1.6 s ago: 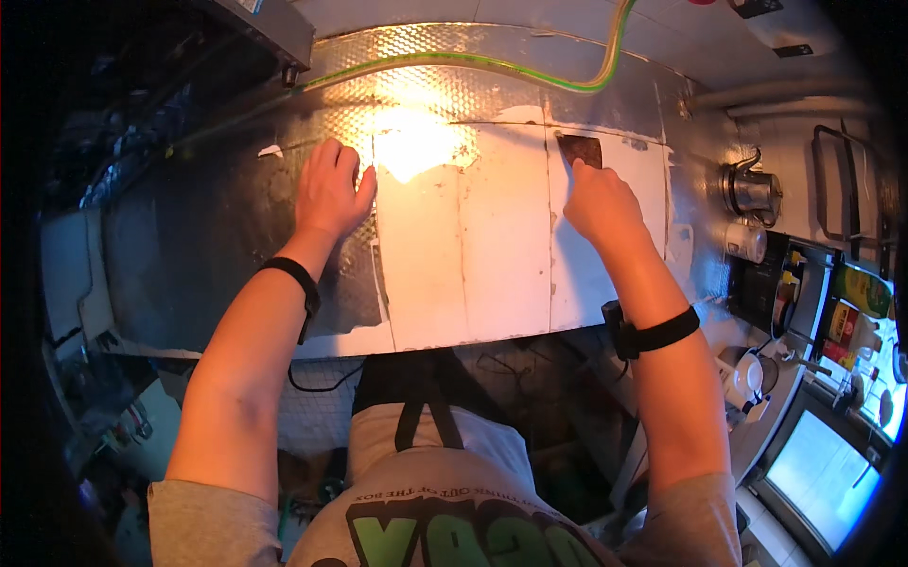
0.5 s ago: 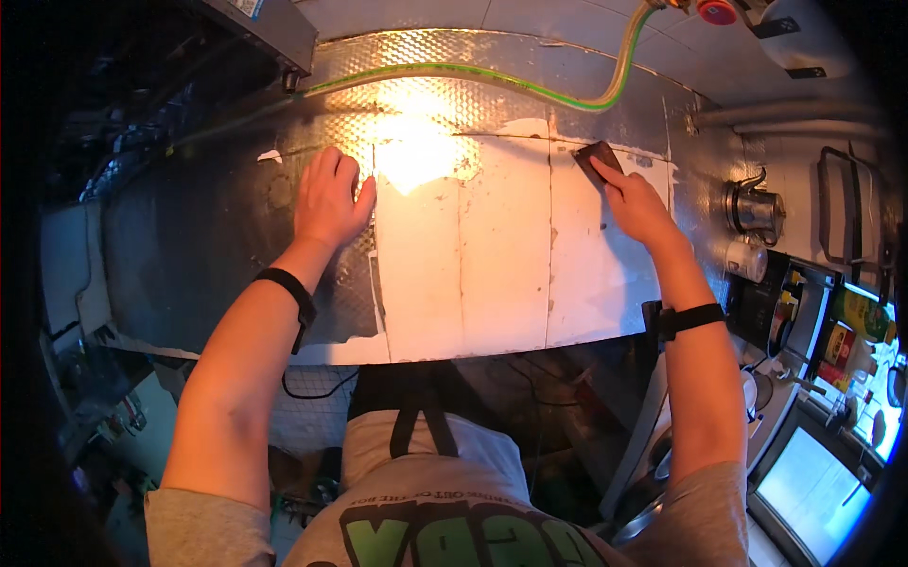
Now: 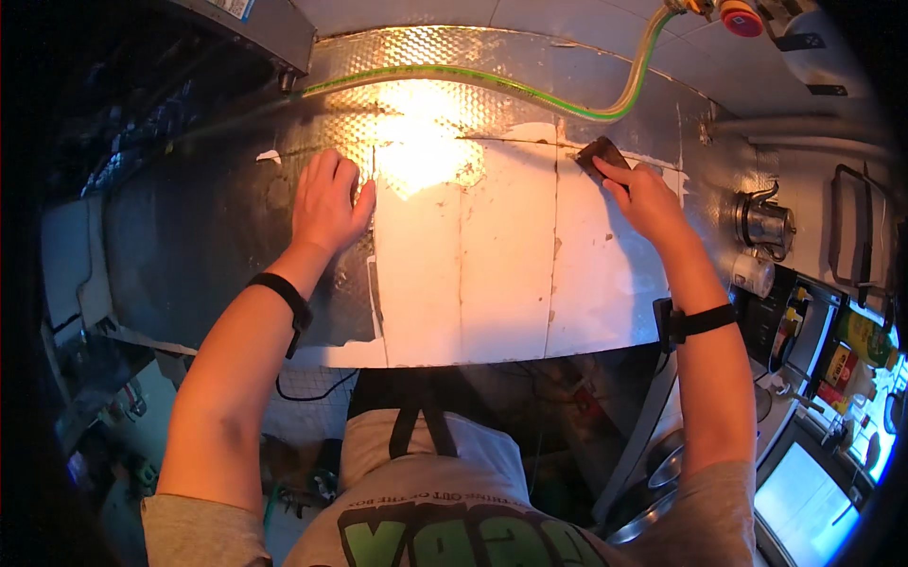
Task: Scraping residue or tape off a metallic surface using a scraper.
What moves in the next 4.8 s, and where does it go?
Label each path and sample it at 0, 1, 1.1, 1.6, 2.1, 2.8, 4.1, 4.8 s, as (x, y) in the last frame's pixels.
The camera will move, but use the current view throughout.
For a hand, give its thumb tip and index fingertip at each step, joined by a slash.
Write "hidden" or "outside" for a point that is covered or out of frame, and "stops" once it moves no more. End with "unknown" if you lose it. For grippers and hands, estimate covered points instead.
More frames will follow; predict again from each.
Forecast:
rusty metal scraper with black handle: (613, 172) (596, 182) (595, 188) (590, 173) (591, 188) (592, 181) (578, 178) (612, 211)
right hand: (608, 185)/(597, 162) (591, 191)/(590, 171) (588, 198)/(589, 176) (580, 183)/(581, 163) (581, 192)/(582, 172) (583, 180)/(585, 189) (567, 187)/(571, 164) (603, 216)/(609, 191)

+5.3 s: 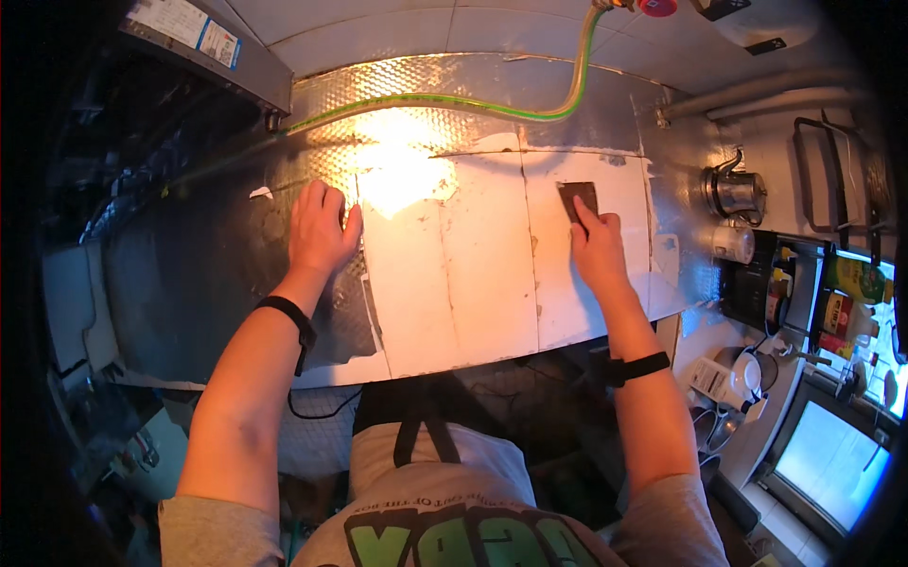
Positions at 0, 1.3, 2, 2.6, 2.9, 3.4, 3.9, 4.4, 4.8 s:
small scrap of foil tape: (614, 160) (618, 163) (628, 166) (621, 161) (624, 165) (621, 164) (620, 179) (627, 163) (632, 166)
right hand: (576, 226)/(578, 200) (614, 166)/(614, 166) (635, 160)/(637, 156) (616, 160)/(629, 162) (624, 157)/(630, 161) (623, 160)/(623, 164) (620, 190)/(622, 188) (618, 160)/(626, 160) (625, 160)/(625, 166)

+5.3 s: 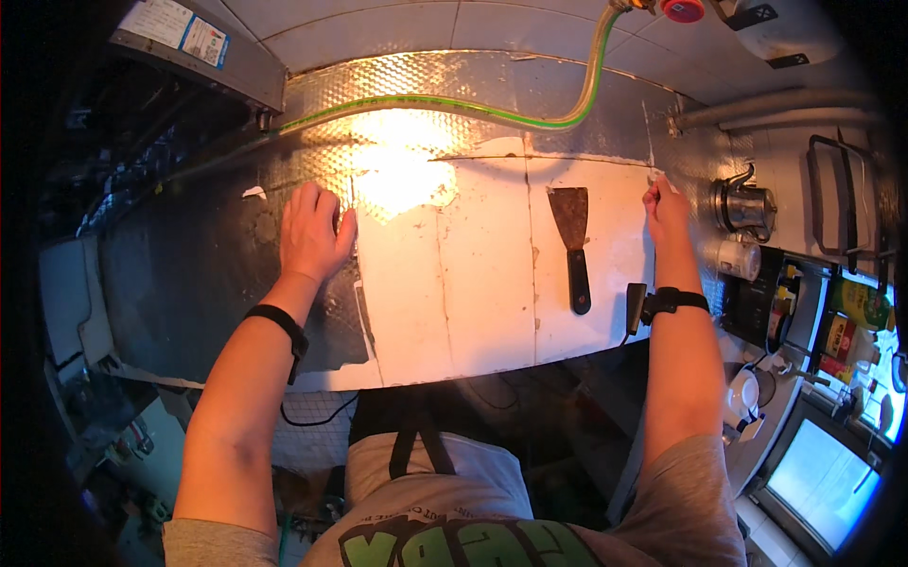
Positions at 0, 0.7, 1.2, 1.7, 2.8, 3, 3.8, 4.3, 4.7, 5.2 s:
rusty metal scraper with black handle: (575, 244) (575, 244) (575, 244) (575, 244) (575, 244) (575, 244) (613, 221) (624, 233) (642, 350) (633, 390)
small scrap of foil tape: (653, 179) (637, 309) (608, 371) (584, 382) hidden hidden hidden hidden hidden hidden
right hand: (655, 172)/(652, 179) (637, 317)/(639, 307) (596, 371)/(599, 361) (584, 382)/(588, 376) (619, 355)/(616, 369) (636, 301)/(637, 302) (629, 248)/(623, 214) (635, 267)/(635, 233) (651, 385)/(655, 352) (649, 413)/(644, 383)

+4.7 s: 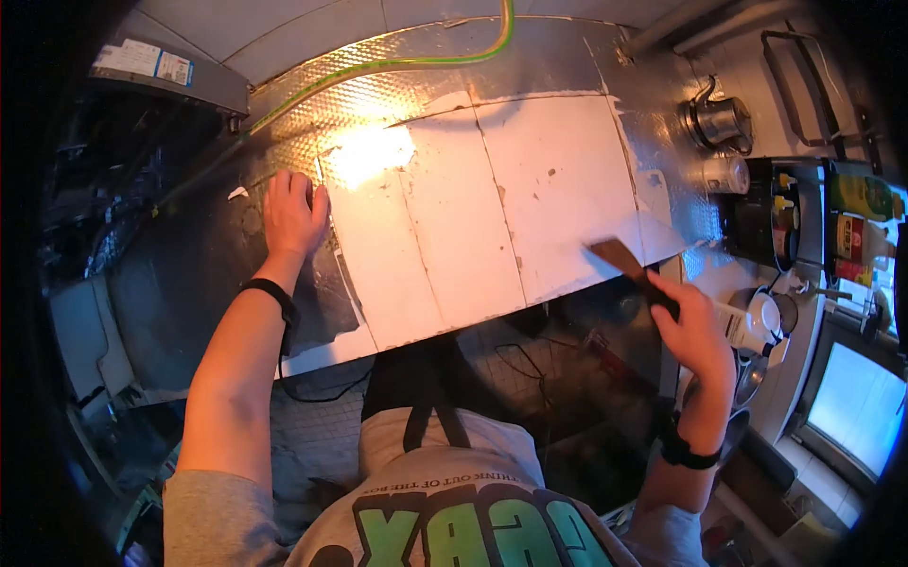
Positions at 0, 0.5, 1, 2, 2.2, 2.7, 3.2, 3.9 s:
rusty metal scraper with black handle: (636, 272) (638, 320) (486, 199) (426, 198) (501, 184) (469, 172) (459, 200) (454, 192)
right hand: (655, 309)/(651, 274) (661, 343)/(650, 313) (529, 236)/(505, 199) (467, 223)/(447, 196) (536, 209)/(515, 180) (490, 206)/(481, 174) (475, 237)/(470, 202) (475, 229)/(467, 195)

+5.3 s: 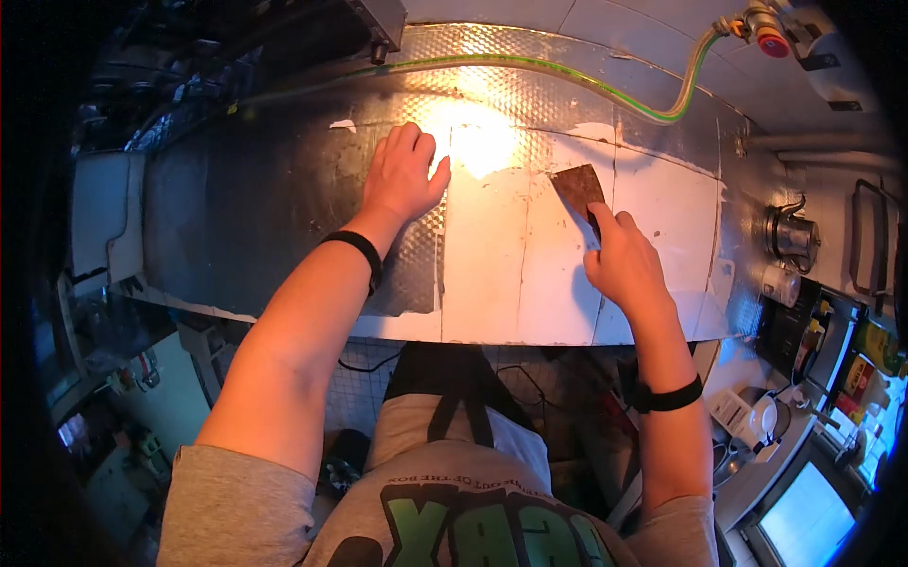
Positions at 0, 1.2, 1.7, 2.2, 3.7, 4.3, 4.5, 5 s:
rusty metal scraper with black handle: (590, 213) (595, 192) (595, 195) (592, 191) (592, 191) (588, 182) (594, 193) (589, 196)
right hand: (599, 247)/(594, 201) (592, 199)/(589, 184) (593, 198)/(592, 191) (587, 187)/(597, 209) (587, 186)/(595, 206) (583, 177)/(593, 198) (587, 183)/(595, 204) (585, 189)/(592, 207)

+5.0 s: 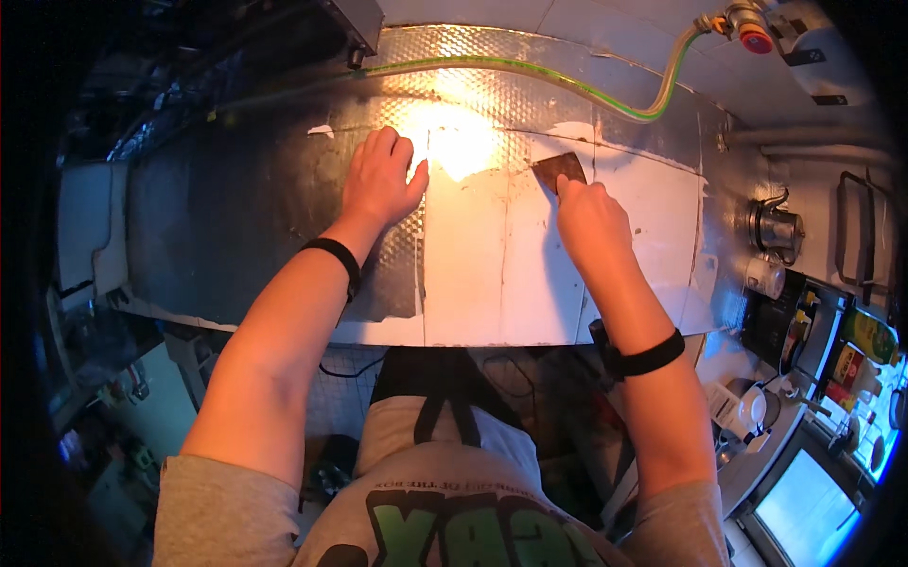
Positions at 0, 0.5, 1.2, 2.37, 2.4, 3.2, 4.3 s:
right hand: (566, 186)/(573, 204) (567, 175)/(575, 197) (568, 179)/(574, 193) (558, 193)/(569, 208) (556, 190)/(570, 208) (568, 191)/(574, 204) (568, 224)/(561, 187)

